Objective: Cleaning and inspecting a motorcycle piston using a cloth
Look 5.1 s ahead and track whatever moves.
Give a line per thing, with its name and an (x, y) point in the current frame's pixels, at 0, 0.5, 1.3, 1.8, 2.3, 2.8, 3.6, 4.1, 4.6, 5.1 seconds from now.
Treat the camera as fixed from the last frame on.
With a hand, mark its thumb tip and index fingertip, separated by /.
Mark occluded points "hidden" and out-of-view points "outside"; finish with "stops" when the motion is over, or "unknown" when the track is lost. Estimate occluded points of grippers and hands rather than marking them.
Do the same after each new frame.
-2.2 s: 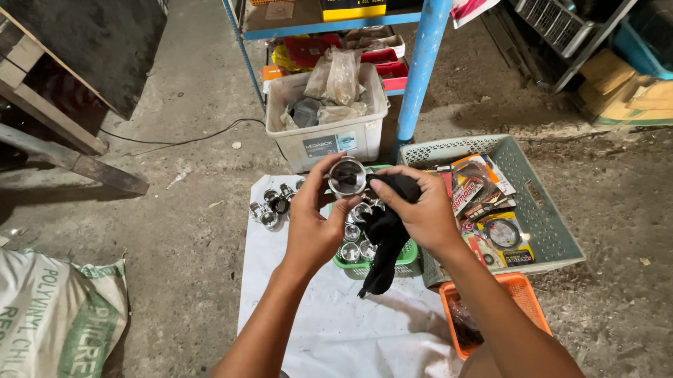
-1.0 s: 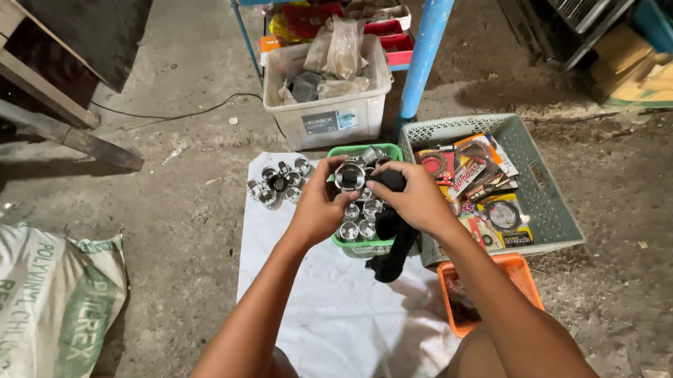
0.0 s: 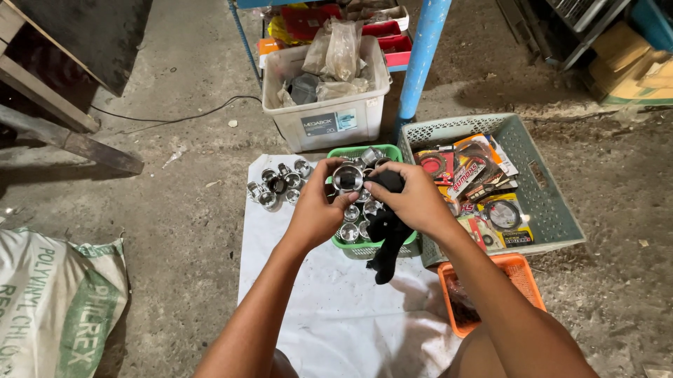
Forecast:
silver motorcycle piston: (348, 178) (347, 179) (339, 183) (293, 209) (282, 216) (289, 214) (282, 226) stops
black cloth: (387, 228) (387, 230) (382, 231) (339, 251) (328, 256) (333, 255) (320, 262) (314, 261) (317, 261) (320, 264)
left hand: (355, 196)/(345, 163) (356, 197)/(346, 164) (349, 201)/(338, 165) (308, 224)/(298, 194) (298, 229)/(288, 201) (302, 230)/(294, 202) (296, 240)/(285, 221) (294, 242)/(285, 224) (292, 244)/(284, 227) (296, 251)/(274, 229)
right hand: (369, 189)/(369, 178) (369, 190)/(369, 179) (362, 195)/(362, 184) (320, 217)/(317, 207) (310, 225)/(307, 216) (314, 224)/(311, 216) (301, 244)/(300, 230) (298, 243)/(297, 230) (296, 247)/(295, 232) (298, 250)/(307, 235)

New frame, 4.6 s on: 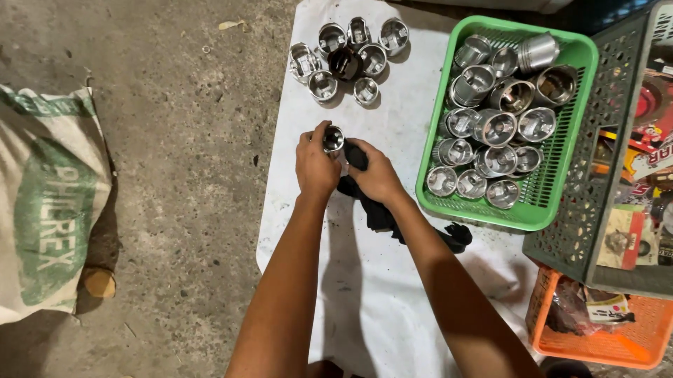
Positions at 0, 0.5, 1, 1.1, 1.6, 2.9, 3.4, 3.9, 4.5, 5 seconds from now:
silver motorcycle piston: (332, 139) (334, 134) (334, 134) (334, 134) (334, 134) (331, 141) (332, 141) (336, 140) (346, 142) (383, 146)
black cloth: (379, 212) (380, 210) (374, 204) (373, 204) (377, 210) (387, 231) (390, 230) (379, 222) (399, 223) (461, 281)
left hand: (338, 155)/(330, 124) (342, 166)/(313, 124) (335, 173)/(310, 138) (334, 172)/(310, 137) (335, 167)/(312, 131) (341, 167)/(324, 125) (340, 162)/(328, 129) (342, 158)/(333, 129) (355, 150)/(341, 112) (394, 132)/(365, 65)
right hand: (346, 168)/(347, 140) (348, 171)/(363, 142) (349, 171)/(371, 144) (350, 171)/(370, 144) (354, 172)/(372, 147) (361, 201)/(368, 174) (361, 202)/(365, 191) (364, 176)/(368, 168) (380, 154)/(377, 143) (451, 130)/(443, 107)

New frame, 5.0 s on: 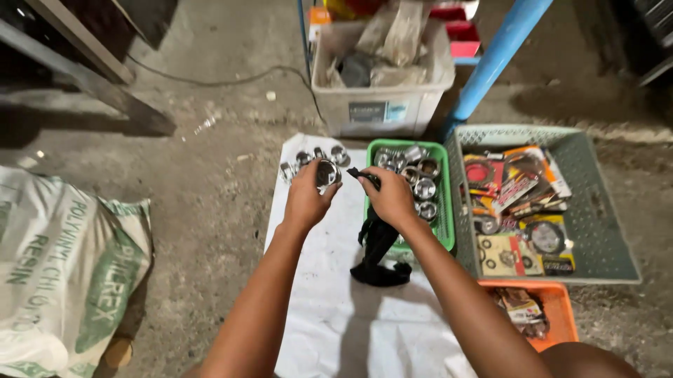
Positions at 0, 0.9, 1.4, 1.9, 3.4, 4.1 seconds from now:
silver motorcycle piston: (327, 174) (411, 169) (418, 170) (434, 182) (449, 172) (451, 182)
black cloth: (377, 239) (468, 267) (501, 266) (492, 261) (512, 260) (510, 263)
left hand: (341, 187)/(324, 162) (451, 195)/(410, 138) (453, 199)/(424, 131) (463, 212)/(441, 145) (454, 202)/(453, 200) (445, 223)/(440, 205)
right hand: (363, 181)/(360, 175) (451, 183)/(442, 169) (457, 197)/(450, 181) (447, 196)/(452, 179) (443, 201)/(456, 191) (458, 207)/(459, 159)

